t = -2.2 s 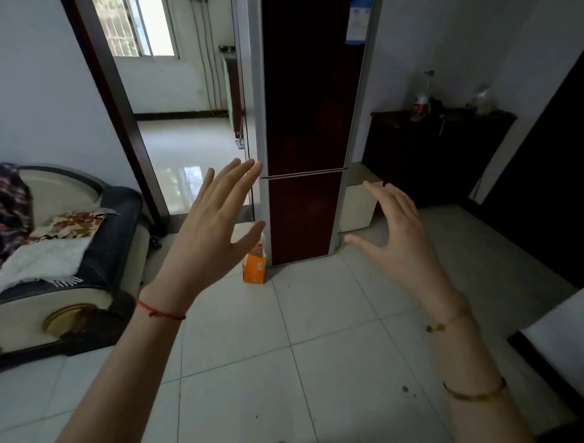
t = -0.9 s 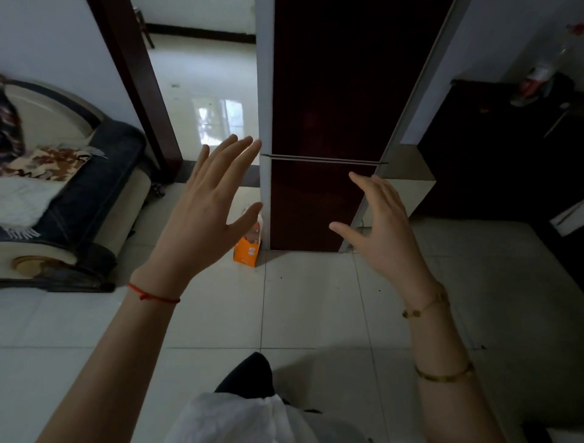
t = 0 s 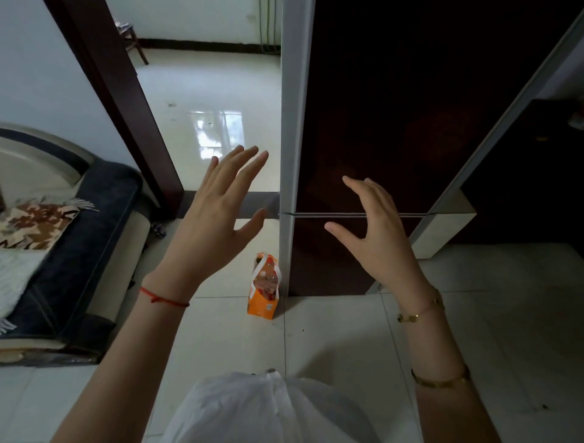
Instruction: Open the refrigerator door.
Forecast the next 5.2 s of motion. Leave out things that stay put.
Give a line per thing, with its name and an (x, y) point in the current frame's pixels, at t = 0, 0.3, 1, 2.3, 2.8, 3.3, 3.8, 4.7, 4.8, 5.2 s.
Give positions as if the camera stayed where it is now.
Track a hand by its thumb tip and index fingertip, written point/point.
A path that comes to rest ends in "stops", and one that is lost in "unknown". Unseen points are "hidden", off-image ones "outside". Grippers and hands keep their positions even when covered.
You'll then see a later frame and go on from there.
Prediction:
dark red upper refrigerator door: (401, 100) (401, 100) (401, 100) (402, 52) (421, 63) (433, 80) (448, 100) outside outside outside
left hand: (266, 209)/(263, 153) (256, 188)/(256, 141) (281, 132)/(268, 91) (267, 128)/(252, 90) (270, 126)/(256, 86) (288, 131)/(285, 88) (337, 157)/(347, 109) (503, 226)/(541, 175) (528, 236)/(570, 183) outside
right hand: (328, 222)/(345, 178) (311, 204)/(328, 166) (300, 137)/(312, 101) (284, 70)/(285, 59) (289, 84)/(292, 83) (314, 117)/(321, 69) (376, 164)/(401, 115) outside outside outside

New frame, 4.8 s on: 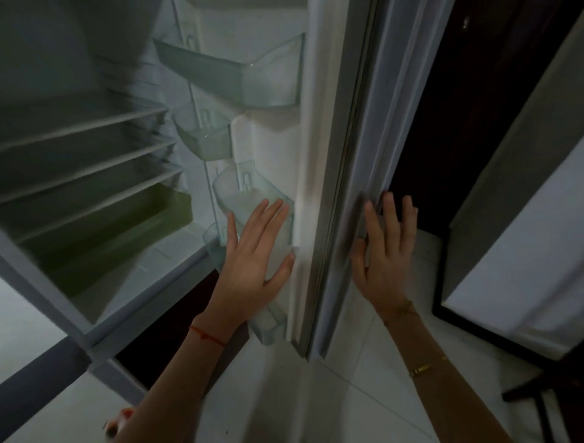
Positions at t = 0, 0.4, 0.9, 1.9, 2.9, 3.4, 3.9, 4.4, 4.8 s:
dark red upper refrigerator door: (290, 155) (334, 138) (352, 126) (341, 100) (334, 91) (346, 91) (361, 104) stops
left hand: (291, 252)/(283, 207) (344, 232)/(336, 191) (375, 211)/(369, 174) (390, 167)/(386, 144) (379, 147)/(374, 121) (380, 146)/(373, 120) (383, 152)/(373, 122) (366, 200)/(346, 168) (359, 247)/(330, 220)
right hand: (362, 232)/(372, 199) (405, 206)/(412, 175) (422, 186)/(432, 152) (410, 152)/(421, 118) (392, 123)/(391, 98) (394, 116)/(386, 97) (395, 131)/(394, 111) (380, 181)/(370, 152) (368, 218)/(346, 190)

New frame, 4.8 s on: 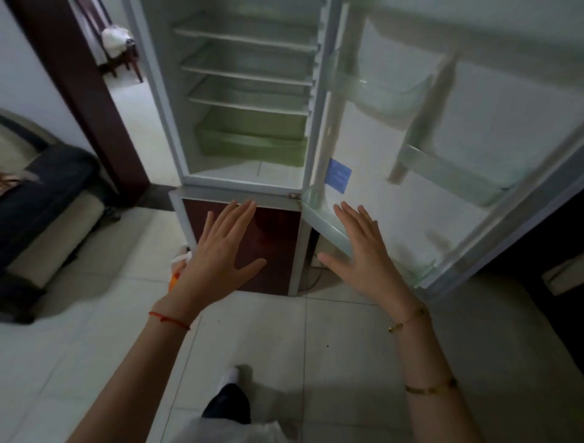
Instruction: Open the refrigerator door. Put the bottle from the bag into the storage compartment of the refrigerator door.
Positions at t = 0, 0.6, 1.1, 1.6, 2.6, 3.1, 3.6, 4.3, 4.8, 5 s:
left hand: (265, 258)/(253, 201) (155, 273)/(134, 223) (60, 253)/(39, 208) (35, 231)/(22, 193) (98, 197)/(96, 184) (133, 225)/(134, 219) (163, 255)/(167, 247) (166, 263)/(164, 262) (151, 258)/(151, 259) (146, 254)/(149, 258)
right hand: (319, 251)/(336, 204) (220, 253)/(229, 214) (130, 233)/(139, 200) (108, 219)/(120, 198) (143, 209)/(149, 210) (163, 233)/(171, 237) (180, 258)/(185, 263) (182, 259)/(181, 260) (178, 256)/(176, 258) (174, 254)/(171, 256)

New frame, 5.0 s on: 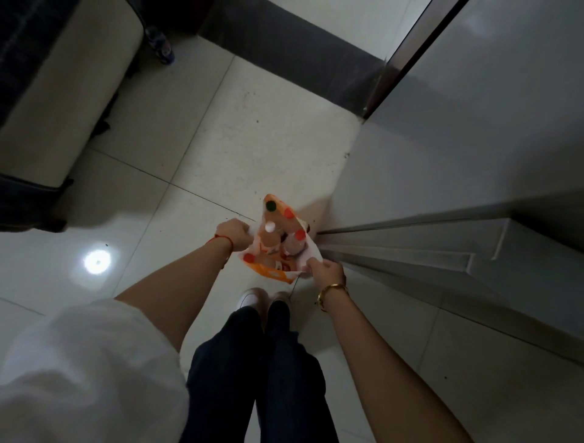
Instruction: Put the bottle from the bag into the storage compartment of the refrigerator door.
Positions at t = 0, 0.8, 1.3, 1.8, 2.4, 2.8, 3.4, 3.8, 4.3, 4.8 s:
orange bag with white handles: (278, 242) (288, 300) (358, 395) outside outside outside outside outside outside outside
white-capped water bottle: (269, 236) (262, 414) hidden hidden hidden hidden hidden outside hidden hidden
green-capped water bottle: (270, 213) (288, 387) hidden hidden hidden hidden hidden hidden hidden hidden
red-capped water bottle: (286, 219) (348, 403) hidden hidden hidden hidden hidden hidden hidden hidden
red-capped water bottle: (294, 242) outside hidden hidden hidden hidden hidden hidden hidden hidden
left hand: (248, 240)/(251, 242) (255, 334)/(270, 344) unknown
right hand: (309, 265)/(304, 270) (376, 389)/(367, 439) unknown

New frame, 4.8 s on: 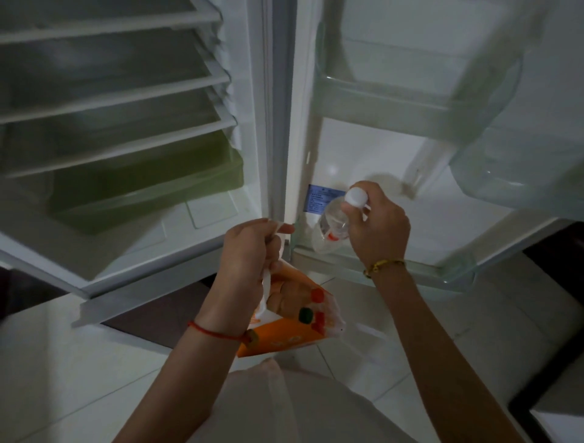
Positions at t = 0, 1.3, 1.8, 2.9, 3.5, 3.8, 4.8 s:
orange bag with white handles: (290, 315) (300, 326) (298, 340) (287, 321) (290, 327) (287, 334) (282, 313)
white-capped water bottle: (336, 222) (315, 222) stops
green-capped water bottle: (290, 307) (302, 312) (309, 307) (343, 234) stops
red-capped water bottle: (305, 294) (324, 305) hidden (302, 300) (312, 304) (310, 308) (374, 258)
red-capped water bottle: (313, 318) hidden hidden (304, 319) (312, 326) (310, 320) (306, 302)
left hand: (275, 229)/(292, 233) (292, 239)/(311, 248) (287, 244)/(304, 254) (282, 237)/(300, 246) (295, 239)/(312, 250) (294, 244)/(313, 255) (301, 232)/(317, 240)
right hand: (348, 200)/(353, 195) (304, 322)/(311, 313) (312, 289)/(326, 296) (345, 208)/(356, 207) (322, 312)/(328, 319) (317, 302)/(325, 314) (388, 238)/(408, 234)

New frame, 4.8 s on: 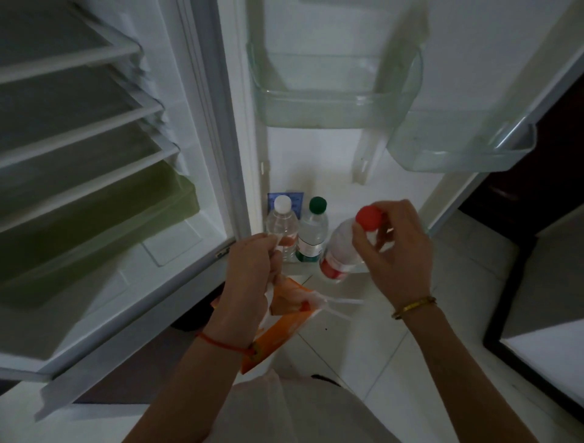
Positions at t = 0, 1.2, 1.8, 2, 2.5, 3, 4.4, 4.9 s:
orange bag with white handles: (278, 322) (383, 327) (402, 336) (408, 335) (396, 339) (394, 334) (408, 328) (405, 316)
red-capped water bottle: (347, 246) (344, 233) stops
red-capped water bottle: (297, 304) (405, 307) (358, 324) (367, 319) (450, 256) (407, 230) (399, 231) (399, 231)
red-capped water bottle: hidden hidden hidden hidden hidden (418, 321) hidden (360, 316)
left hand: (275, 240)/(293, 243) (356, 250)/(373, 253) (348, 257)/(368, 258) (351, 261)/(371, 263) (362, 256)/(378, 256) (349, 265)/(365, 264) (375, 252)/(396, 256) (360, 257)/(372, 258)
right hand: (356, 224)/(370, 216) (365, 295)/(370, 310) (358, 331)/(356, 313) (361, 326)/(369, 313) (433, 233)/(447, 226) (394, 214)/(401, 207) (346, 339)/(334, 324) (366, 307)/(364, 301)

